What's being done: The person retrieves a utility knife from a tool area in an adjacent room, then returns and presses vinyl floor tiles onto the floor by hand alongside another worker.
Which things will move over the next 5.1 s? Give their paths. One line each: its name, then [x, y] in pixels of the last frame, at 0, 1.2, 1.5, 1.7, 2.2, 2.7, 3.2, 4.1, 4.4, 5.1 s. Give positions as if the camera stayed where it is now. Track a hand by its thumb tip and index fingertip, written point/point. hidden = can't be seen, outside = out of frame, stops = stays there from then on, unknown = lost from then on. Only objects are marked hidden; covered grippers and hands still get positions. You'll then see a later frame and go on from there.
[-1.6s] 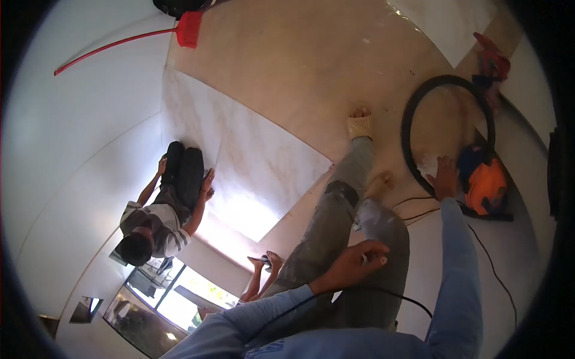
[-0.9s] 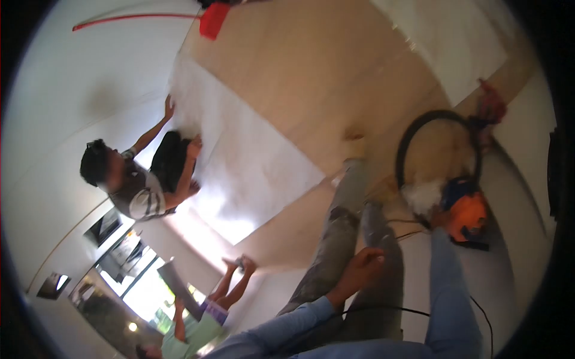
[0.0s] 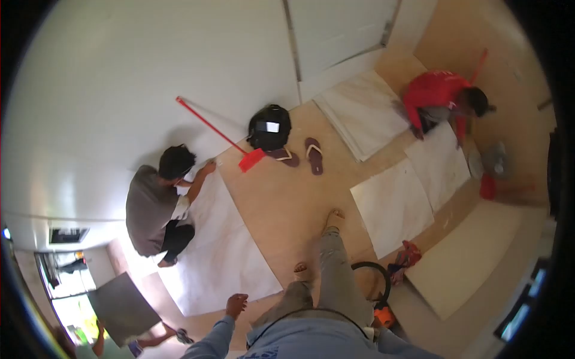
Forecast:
white paneled door with black handle: [341, 31] [341, 31] [341, 31] [341, 31] [296, 3] [311, 15] outside outside outside [414, 21]
left hand: [248, 293]/[247, 296] [227, 183]/[231, 182] [226, 204]/[233, 206] [234, 229]/[236, 227] [240, 232]/[241, 231] [234, 230]/[235, 231] [246, 202]/[247, 203] [269, 125]/[274, 125] [283, 104]/[286, 104] [303, 66]/[308, 66]
right hand: [370, 312]/[370, 315] [275, 69]/[280, 79] outside outside outside outside outside unknown

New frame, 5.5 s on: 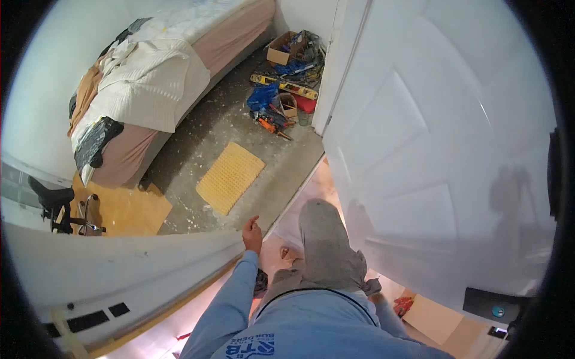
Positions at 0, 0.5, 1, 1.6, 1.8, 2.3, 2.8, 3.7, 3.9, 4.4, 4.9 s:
yellow utility knife: hidden hidden hidden [305, 86] [305, 86] [305, 86] [294, 59] [284, 41] [292, 49] [300, 80] [281, 195]
left hand: [256, 224]/[258, 219] [239, 177]/[242, 179] [286, 99]/[285, 106] [268, 76]/[273, 78] [257, 77]/[262, 79] [266, 62]/[268, 67] [263, 61]/[267, 60] [267, 28]/[276, 36] [269, 26]/[275, 34] [268, 29]/[270, 37] [302, 41]/[302, 49]
right hand: [360, 258]/[354, 263] [314, 128]/[311, 135] [315, 135]/[318, 146] [290, 75]/[289, 82] [297, 77]/[298, 83] [308, 94]/[312, 96] [292, 63]/[295, 65] [281, 37]/[281, 44] [288, 48]/[287, 51] [293, 81]/[289, 78] [276, 194]/[273, 180]

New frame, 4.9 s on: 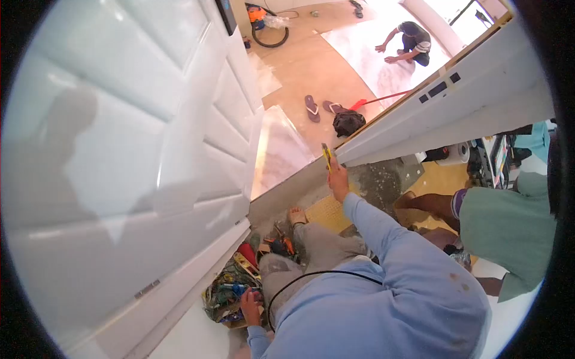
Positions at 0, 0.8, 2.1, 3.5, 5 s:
yellow utility knife: [328, 158] [342, 102] [335, 30] [366, 25] [382, 7]
left hand: [250, 293]/[251, 287] [247, 238]/[247, 232] [277, 51]/[278, 55] [280, 5]/[281, 7] outside
right hand: [331, 159]/[327, 171] [343, 105]/[339, 112] [337, 33]/[334, 39] [367, 23]/[365, 24] [383, 6]/[382, 6]

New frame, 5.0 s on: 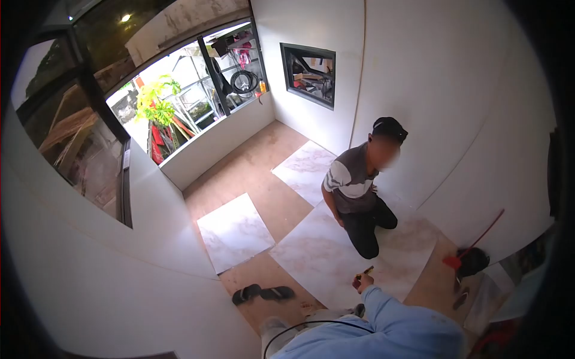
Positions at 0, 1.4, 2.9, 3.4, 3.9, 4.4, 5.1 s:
yellow utility knife: [364, 274] [279, 165] [263, 137] [268, 134] [267, 135] [270, 134] [271, 131]
left hand: [259, 354]/[258, 351] [199, 232]/[201, 235] [249, 138]/[250, 140] [253, 128]/[254, 128] stops
right hand: [361, 272]/[358, 273] [277, 167]/[278, 170] [262, 138]/[262, 140] [266, 134]/[267, 136] [265, 135]/[267, 137] [267, 134]/[271, 135] [269, 132]/[273, 133]

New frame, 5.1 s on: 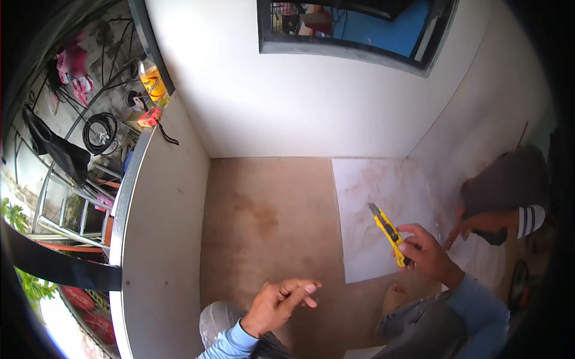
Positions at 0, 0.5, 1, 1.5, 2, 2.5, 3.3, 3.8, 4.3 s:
yellow utility knife: [389, 233] [372, 254] [373, 268] [384, 265] [403, 281] [415, 284] [415, 273] [425, 335] [494, 328]
left hand: [310, 285]/[316, 292] [296, 295]/[291, 291] [291, 275]/[292, 285] [293, 284]/[294, 270] [294, 268]/[284, 277] [293, 270]/[299, 268] [348, 299]/[353, 299] outside outside
right hand: [402, 246]/[398, 232] [389, 268]/[386, 250] [388, 278]/[385, 261] [397, 274]/[398, 264] [416, 292]/[416, 273] [425, 297]/[425, 277] [425, 280]/[422, 273] [431, 344]/[429, 338] unknown

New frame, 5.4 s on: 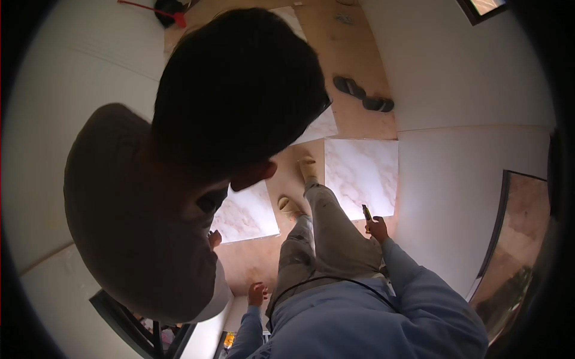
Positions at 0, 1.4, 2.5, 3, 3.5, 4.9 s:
yellow utility knife: [368, 219] [420, 147] [399, 8] outside outside outside
left hand: [262, 283]/[264, 282] [268, 205]/[262, 201] [326, 30]/[327, 30] [327, 11]/[328, 11] [363, 33]/[362, 35] [381, 43]/[380, 44]
right hand: [367, 220]/[371, 217] [420, 146]/[422, 145] [402, 8]/[402, 11] outside outside outside

